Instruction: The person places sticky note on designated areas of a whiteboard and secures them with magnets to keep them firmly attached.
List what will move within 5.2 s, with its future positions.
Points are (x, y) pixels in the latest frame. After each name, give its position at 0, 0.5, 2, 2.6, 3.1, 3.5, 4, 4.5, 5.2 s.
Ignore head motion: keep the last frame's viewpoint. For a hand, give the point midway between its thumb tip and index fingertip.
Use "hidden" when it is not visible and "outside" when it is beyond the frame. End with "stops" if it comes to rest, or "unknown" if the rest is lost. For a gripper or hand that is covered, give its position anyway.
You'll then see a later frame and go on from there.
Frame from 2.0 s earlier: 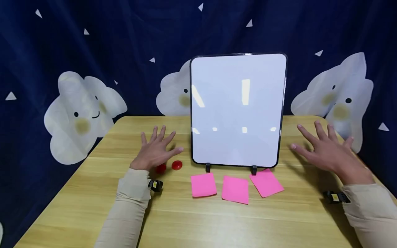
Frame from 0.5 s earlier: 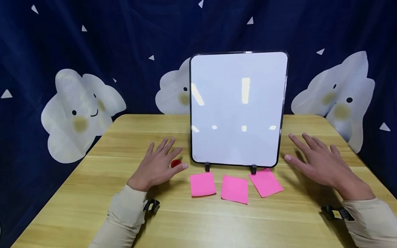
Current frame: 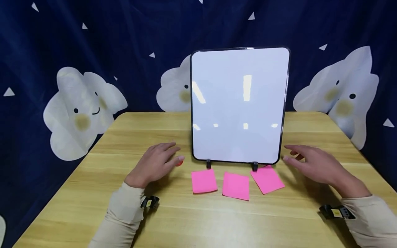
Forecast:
pink sticky note: (267, 179) (267, 179) (267, 179) (271, 183) (270, 185) (269, 187) (270, 188) (271, 192) (272, 193)
left hand: (180, 154) (175, 156) (163, 158) (163, 160) (162, 163) (162, 165) stops
right hand: (285, 152) (279, 162) (275, 175) (275, 177) (275, 178) (273, 177) (273, 179) stops

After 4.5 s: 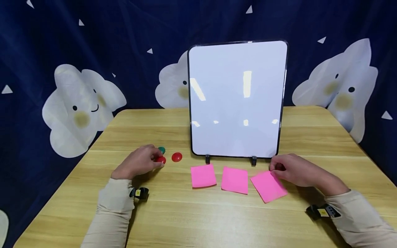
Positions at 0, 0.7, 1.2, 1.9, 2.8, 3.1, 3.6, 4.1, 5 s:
pink sticky note: (269, 187) (270, 187) (271, 187) (269, 178) (263, 160) (263, 156) (263, 148) (263, 144) (264, 135)
round red magnet: (161, 161) (160, 160) (161, 158) (163, 153) (173, 144) (177, 143) (184, 137) (192, 133) (199, 131)
left hand: (160, 164) (159, 164) (162, 161) (164, 157) (174, 147) (178, 145) (186, 140) (193, 135) (199, 133)
right hand: (272, 173) (272, 176) (274, 172) (272, 166) (271, 154) (271, 150) (271, 143) (271, 139) (271, 131)

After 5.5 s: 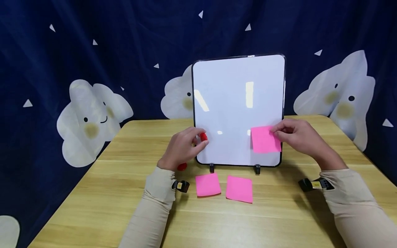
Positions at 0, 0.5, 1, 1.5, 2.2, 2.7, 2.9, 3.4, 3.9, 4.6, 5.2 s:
pink sticky note: (266, 140) (264, 132) (268, 125) (267, 119) (268, 114) stops
round red magnet: (203, 137) (205, 136) (208, 134) (209, 134) (210, 133) (215, 132) (217, 132) (221, 130) (227, 128) (236, 122) (244, 119)
left hand: (204, 140) (206, 139) (210, 137) (211, 136) (212, 135) (217, 133) (219, 133) (223, 132) (229, 129) (238, 122) (247, 119)
right hand: (274, 134) (272, 126) (276, 119) (276, 114) (277, 108) (280, 107) (279, 107) (282, 106) (280, 107) stops

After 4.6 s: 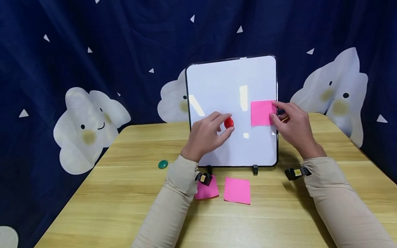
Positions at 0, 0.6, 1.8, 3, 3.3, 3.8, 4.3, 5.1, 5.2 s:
round red magnet: (229, 123) (237, 120) (250, 111) (261, 105) (264, 104) stops
left hand: (231, 123) (239, 120) (251, 111) (262, 103) (265, 102) stops

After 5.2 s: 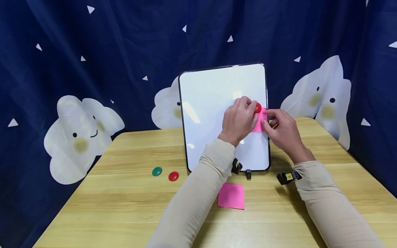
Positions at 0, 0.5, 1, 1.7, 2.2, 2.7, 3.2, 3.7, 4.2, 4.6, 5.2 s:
left hand: (256, 107) (253, 114) (241, 133) (227, 157) (215, 170) (209, 177) (202, 177) (194, 175) (183, 169) (180, 167) (176, 170)
right hand: (264, 118) (264, 117) (269, 116) (262, 133) (247, 148) (236, 164) (229, 176) (228, 182) (231, 187) (232, 189) (236, 194)

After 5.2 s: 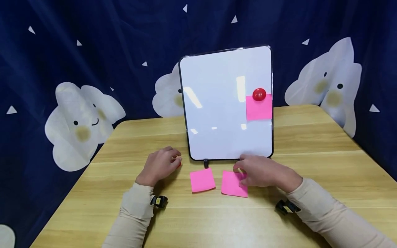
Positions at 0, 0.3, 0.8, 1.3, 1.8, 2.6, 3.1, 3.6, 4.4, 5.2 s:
pink sticky note: (234, 184) (235, 183) (235, 182) (235, 182) (234, 184) (234, 183) (234, 181) (236, 180) (234, 178) (232, 172)
right hand: (238, 183) (239, 182) (239, 180) (238, 179) (233, 180) (235, 181) (236, 179) (236, 176) (235, 173) (233, 168)

